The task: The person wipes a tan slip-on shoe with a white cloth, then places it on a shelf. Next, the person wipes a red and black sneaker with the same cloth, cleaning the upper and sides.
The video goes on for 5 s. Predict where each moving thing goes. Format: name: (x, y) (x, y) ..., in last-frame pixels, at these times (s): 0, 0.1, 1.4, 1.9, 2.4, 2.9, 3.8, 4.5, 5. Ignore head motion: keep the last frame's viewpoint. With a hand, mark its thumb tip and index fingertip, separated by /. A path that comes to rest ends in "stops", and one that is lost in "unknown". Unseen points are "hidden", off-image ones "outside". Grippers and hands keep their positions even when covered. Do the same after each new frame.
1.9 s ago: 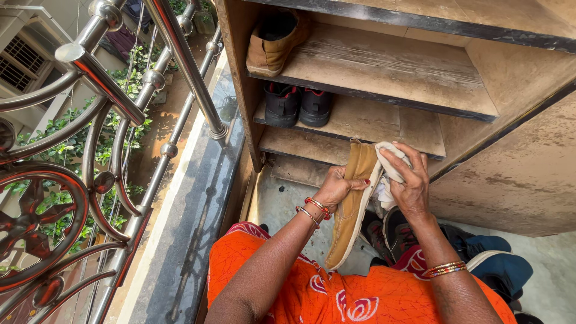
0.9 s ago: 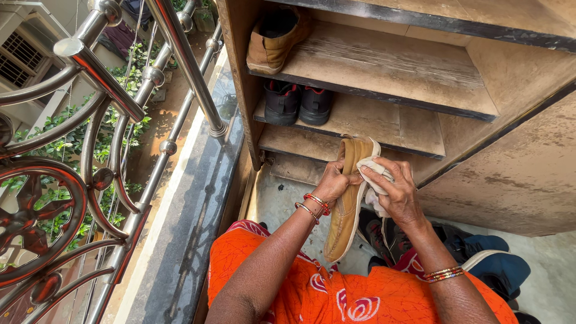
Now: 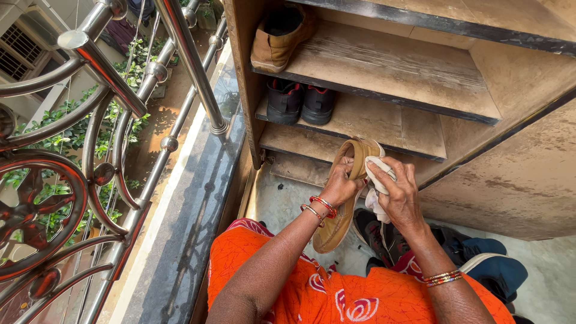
tan slip-on shoe: (346, 194) (346, 194) (346, 199) (351, 182) (343, 204) (348, 185) (345, 190) (346, 187) (353, 188)
white cloth: (380, 183) (380, 182) (369, 191) (386, 193) (370, 191) (378, 191) (369, 194) (373, 191) (388, 185)
left hand: (366, 182)/(367, 168) (366, 185)/(368, 169) (364, 186)/(367, 164) (367, 201)/(372, 185) (363, 190)/(366, 171) (363, 190)/(370, 177) (370, 184)/(366, 164) (362, 177)/(365, 160) (371, 176)/(372, 174)
right hand: (382, 188)/(369, 166) (384, 186)/(370, 163) (369, 192)/(359, 172) (388, 182)/(378, 165) (370, 192)/(359, 173) (382, 185)/(371, 166) (370, 196)/(359, 173) (375, 192)/(364, 169) (387, 175)/(384, 156)

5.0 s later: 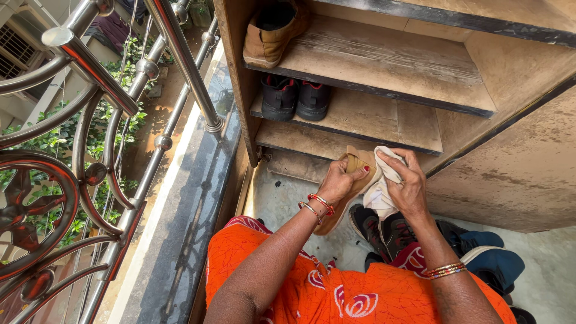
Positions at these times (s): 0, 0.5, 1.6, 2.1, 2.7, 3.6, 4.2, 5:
tan slip-on shoe: (349, 184) (358, 175) (349, 174) (331, 181) (336, 184) (339, 168) (362, 144) (351, 125)
white cloth: (383, 181) (388, 182) (375, 188) (370, 185) (370, 185) (387, 202) (392, 199) (372, 160)
left hand: (366, 171)/(367, 169) (367, 177)/(370, 171) (360, 173)/(355, 164) (363, 180)/(359, 172) (369, 188)/(361, 177) (376, 196)/(368, 191) (363, 185)/(376, 172) (356, 160)/(355, 151)
right hand: (382, 171)/(379, 151) (389, 169)/(382, 150) (381, 185)/(365, 170) (375, 194)/(358, 176) (376, 191)/(360, 174) (380, 187)/(372, 167) (391, 197)/(386, 165) (382, 149)/(361, 129)

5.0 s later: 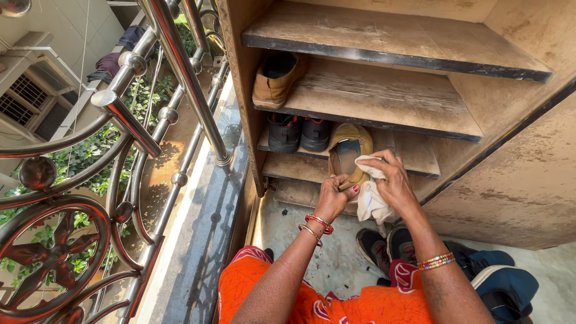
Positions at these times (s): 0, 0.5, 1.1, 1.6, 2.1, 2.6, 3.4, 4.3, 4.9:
white cloth: (372, 188) (364, 189) (379, 188) (363, 181) (366, 173) (357, 183) (358, 187) (360, 190) (357, 193)
left hand: (357, 189)/(356, 180) (351, 184)/(354, 177) (348, 184)/(350, 180) (348, 184)/(351, 178) (351, 190)/(353, 181) (346, 187)/(351, 179) (340, 181)/(344, 170) (342, 182)/(345, 174) (340, 177)/(343, 171)
right hand: (380, 177)/(359, 161) (355, 194)/(370, 159) (381, 195)/(373, 163) (367, 190)/(356, 164) (372, 184)/(358, 152) (361, 195)/(343, 176) (361, 196)/(347, 178) (363, 196)/(350, 181) (360, 204)/(349, 188)

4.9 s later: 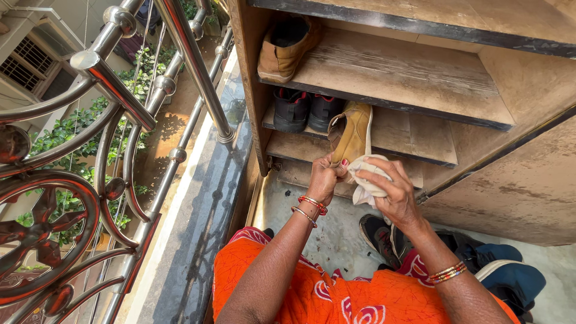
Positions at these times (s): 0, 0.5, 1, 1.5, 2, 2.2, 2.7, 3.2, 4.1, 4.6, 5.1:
tan slip-on shoe: (353, 140) (353, 141) (350, 140) (350, 148) (366, 158) (359, 154) (361, 158) (361, 157) (361, 162) (366, 164) (359, 165)
white cloth: (367, 178) (373, 163) (372, 173) (367, 187) (387, 164) (374, 178) (381, 161) (374, 176) (379, 170) (385, 167) (385, 172)
left hand: (349, 160)/(353, 153) (349, 162)/(352, 156) (346, 159)/(349, 155) (363, 184)/(348, 161) (373, 193)/(368, 166) (366, 180)/(362, 158) (369, 179)/(369, 171) (367, 187)/(368, 164) (365, 184)/(368, 166) (368, 184)/(375, 171) (373, 176)/(372, 156)
right hand: (369, 190)/(359, 172) (372, 167)/(370, 139) (371, 172)/(367, 155) (366, 191)/(360, 170) (381, 168)/(382, 143) (372, 183)/(366, 164) (380, 170)/(375, 142) (377, 185)/(363, 165) (390, 180)/(372, 153) (388, 174)/(377, 153) (386, 180)/(374, 158)

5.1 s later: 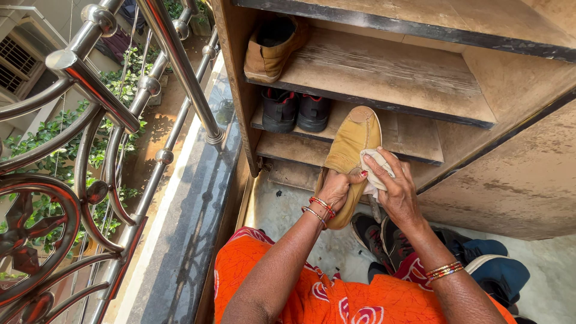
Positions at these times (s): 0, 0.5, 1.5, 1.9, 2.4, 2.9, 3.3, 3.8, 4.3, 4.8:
tan slip-on shoe: (350, 164) (348, 166) (344, 169) (345, 172) (343, 168) (345, 174) (343, 176) (336, 173) (342, 171) (336, 184)
white cloth: (376, 171) (385, 163) (383, 170) (391, 162) (375, 177) (374, 189) (385, 175) (364, 184) (372, 183) (382, 180)
left hand: (365, 175)/(363, 155) (365, 177)/(365, 156) (356, 179)/(357, 154) (359, 183)/(360, 156) (359, 186)/(365, 165) (359, 194)/(364, 163) (362, 197)/(364, 174) (359, 183)/(363, 169) (364, 182)/(368, 165) (360, 197)/(369, 186)
right hand: (377, 179)/(365, 157) (385, 168)/(378, 146) (382, 177)/(374, 155) (392, 169)/(385, 145) (375, 187)/(360, 165) (374, 197)/(365, 173) (391, 184)/(379, 152) (360, 193)/(353, 169) (375, 191)/(361, 168) (388, 187)/(372, 163)

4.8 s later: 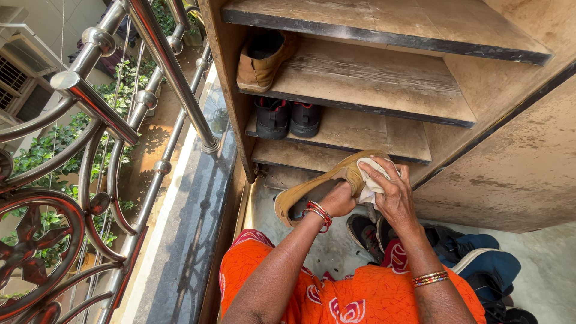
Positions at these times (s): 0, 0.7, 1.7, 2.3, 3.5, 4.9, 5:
tan slip-on shoe: (329, 185) (332, 186) (335, 191) (337, 182) (337, 191) (341, 188) (343, 188)
white cloth: (371, 179) (374, 180) (380, 179) (370, 184) (386, 181) (396, 176) (397, 175)
left hand: (353, 197)/(361, 186) (352, 195)/(362, 178) (357, 202)/(370, 184) (358, 188)/(360, 159) (358, 201)/(370, 181) stops
right hand: (378, 186)/(360, 164) (381, 187)/(362, 164) (382, 183)/(371, 160) (374, 193)/(358, 170) (393, 191)/(381, 164) (403, 187)/(390, 161) (403, 186)/(392, 160)

